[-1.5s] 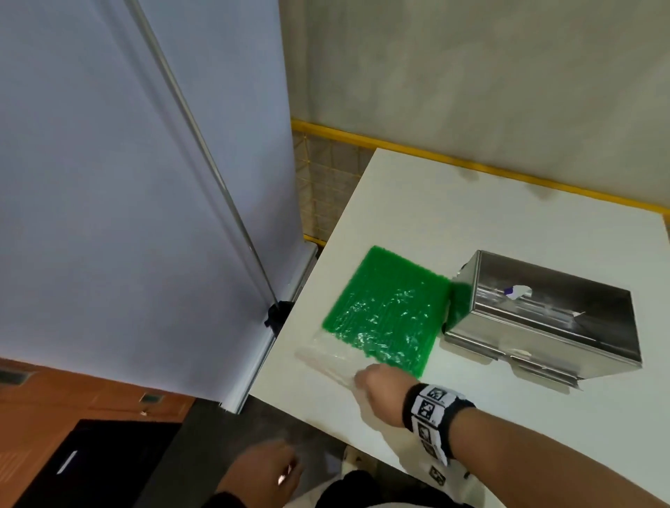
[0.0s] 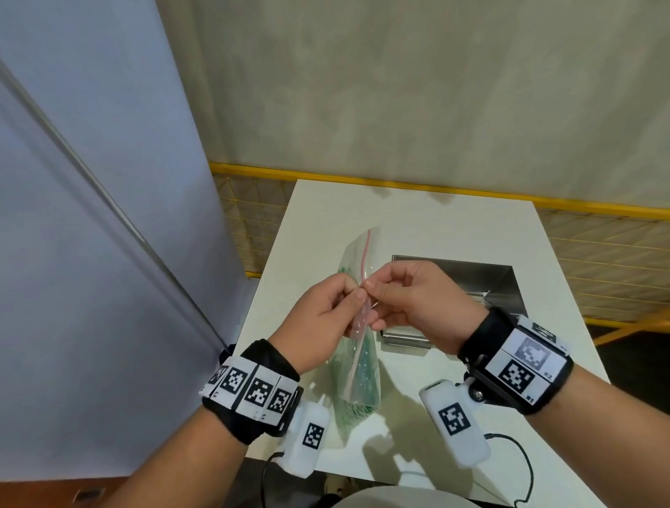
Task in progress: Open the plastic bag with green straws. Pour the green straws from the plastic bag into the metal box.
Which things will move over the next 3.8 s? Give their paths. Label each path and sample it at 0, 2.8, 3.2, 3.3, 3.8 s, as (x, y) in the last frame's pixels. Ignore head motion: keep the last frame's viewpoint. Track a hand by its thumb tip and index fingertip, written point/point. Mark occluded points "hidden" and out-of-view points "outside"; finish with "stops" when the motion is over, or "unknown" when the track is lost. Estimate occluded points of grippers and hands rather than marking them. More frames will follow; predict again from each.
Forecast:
clear plastic zip bag: (357, 333) hidden (351, 356) (356, 356) (357, 350)
bunch of green straws: (356, 377) hidden (350, 352) (353, 352) (356, 348)

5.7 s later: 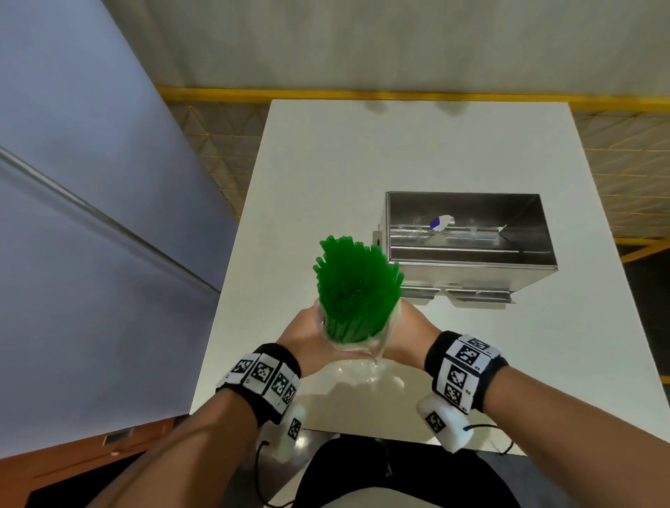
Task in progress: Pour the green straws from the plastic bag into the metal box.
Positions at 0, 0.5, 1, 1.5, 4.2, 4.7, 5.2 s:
clear plastic zip bag: (358, 344) (500, 268) (637, 262) (554, 229) hidden hidden outside
bunch of green straws: (357, 291) (458, 168) (538, 229) (474, 227) hidden hidden (485, 225)
left hand: (370, 349)/(363, 314) (519, 223)/(486, 199) (615, 214)/(576, 232) (508, 196)/(541, 207) unknown
right hand: (348, 336)/(354, 329) (464, 265)/(455, 189) (596, 268)/(560, 248) (516, 223)/(507, 215) unknown

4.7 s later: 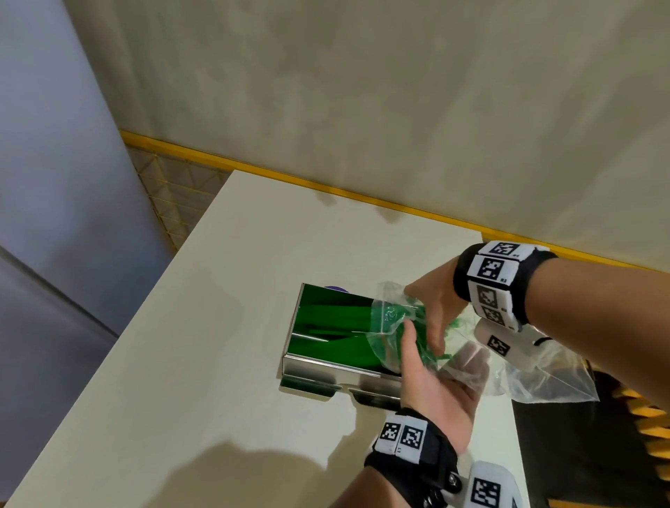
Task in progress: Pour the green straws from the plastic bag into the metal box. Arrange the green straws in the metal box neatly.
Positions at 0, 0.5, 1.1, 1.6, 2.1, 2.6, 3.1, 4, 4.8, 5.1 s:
clear plastic zip bag: hidden (563, 379) (500, 424) (190, 351) (195, 350) (197, 323) stops
bunch of green straws: hidden (373, 336) (373, 336) (373, 336) (373, 336) (354, 328) (361, 332) (384, 338) stops

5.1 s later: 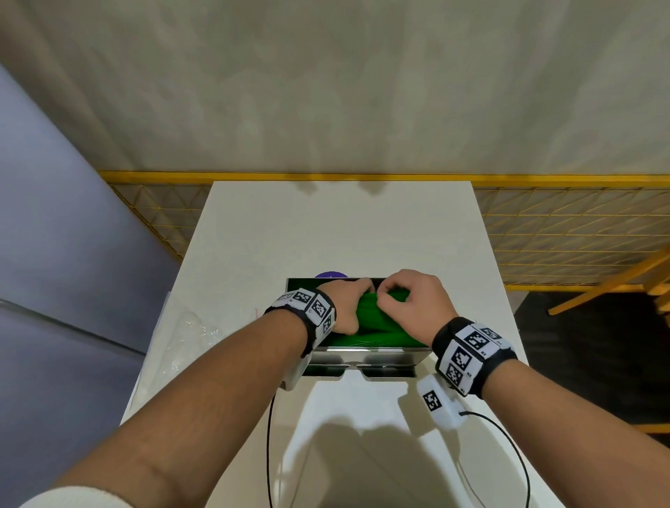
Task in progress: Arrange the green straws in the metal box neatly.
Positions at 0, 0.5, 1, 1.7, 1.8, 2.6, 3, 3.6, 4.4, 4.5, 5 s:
bunch of green straws: (371, 315) (375, 317) (381, 313) (395, 313) (398, 313) (406, 305) (392, 307) (373, 314) stops
left hand: (348, 328)/(369, 301) (358, 328)/(370, 308) (369, 322)/(373, 304) (385, 310)/(378, 297) (388, 308)/(381, 292) (400, 306)/(394, 286) (377, 319)/(374, 296) (348, 321)/(351, 307) (345, 316)/(341, 301) (344, 318)/(341, 300) (348, 315)/(341, 307)
right hand: (381, 296)/(379, 298) (387, 288)/(383, 292) (395, 281)/(389, 282) (407, 283)/(404, 283) (411, 279)/(407, 281) (417, 281)/(419, 268) (421, 280)/(417, 272) (386, 308)/(389, 291) (399, 276)/(397, 296) (395, 276)/(392, 280) (415, 274)/(412, 252)

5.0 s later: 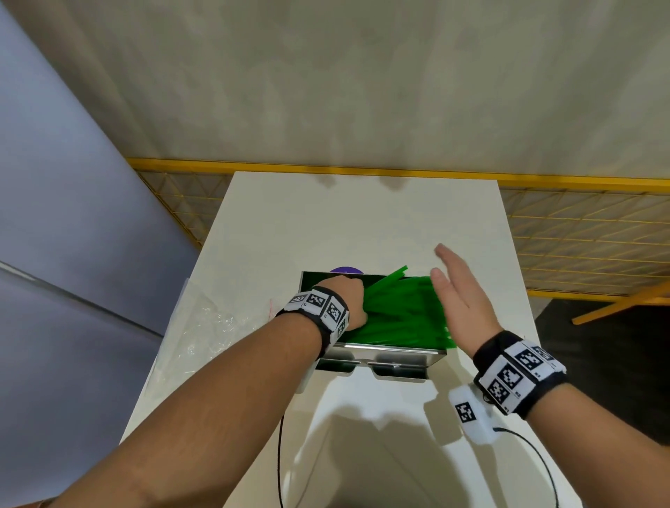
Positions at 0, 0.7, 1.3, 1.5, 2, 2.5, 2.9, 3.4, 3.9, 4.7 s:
bunch of green straws: (389, 312) (394, 313) (378, 307) (374, 305) (378, 306) stops
left hand: (361, 312)/(354, 303) (370, 310)/(360, 302) (366, 346)/(349, 320) (366, 346)/(351, 317) (367, 339)/(365, 301) (368, 329)/(363, 306) (338, 329)/(349, 318) (333, 307)/(351, 299) (347, 297)/(351, 278) (357, 314)/(362, 289)
right hand: (433, 274)/(431, 251) (458, 297)/(451, 281) (387, 327)/(417, 301) (371, 316)/(414, 296) (396, 301)/(411, 294) (407, 301)/(417, 301) (416, 315)/(435, 289) (428, 325)/(422, 316) (428, 335)/(426, 332) (401, 316)/(418, 270)

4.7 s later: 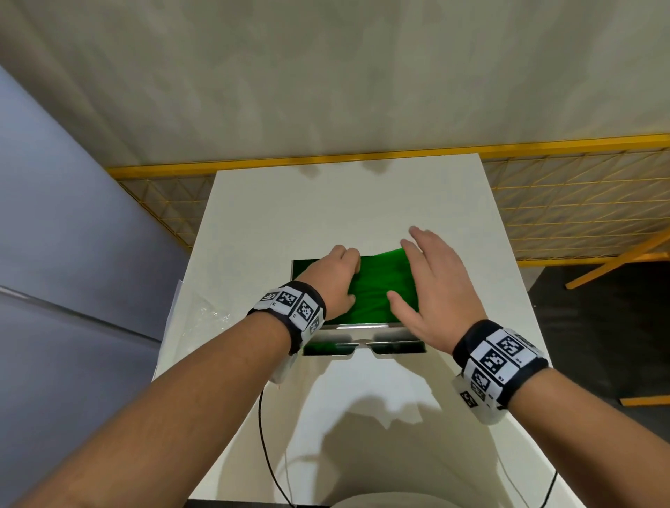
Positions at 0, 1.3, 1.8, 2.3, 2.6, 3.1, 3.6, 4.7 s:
left hand: (351, 296)/(353, 271) (338, 307)/(345, 288) (338, 312)/(342, 292) (342, 315)/(337, 299) (340, 311)/(340, 293) (337, 300)/(342, 282) (342, 303)/(343, 284) (341, 311)/(349, 299)
right hand: (392, 292)/(404, 246) (383, 301)/(383, 282) (392, 296)/(381, 276) (399, 296)/(382, 274) (403, 297)/(386, 272) (393, 295)/(380, 266) (385, 300)/(415, 248) (447, 294)/(435, 272)

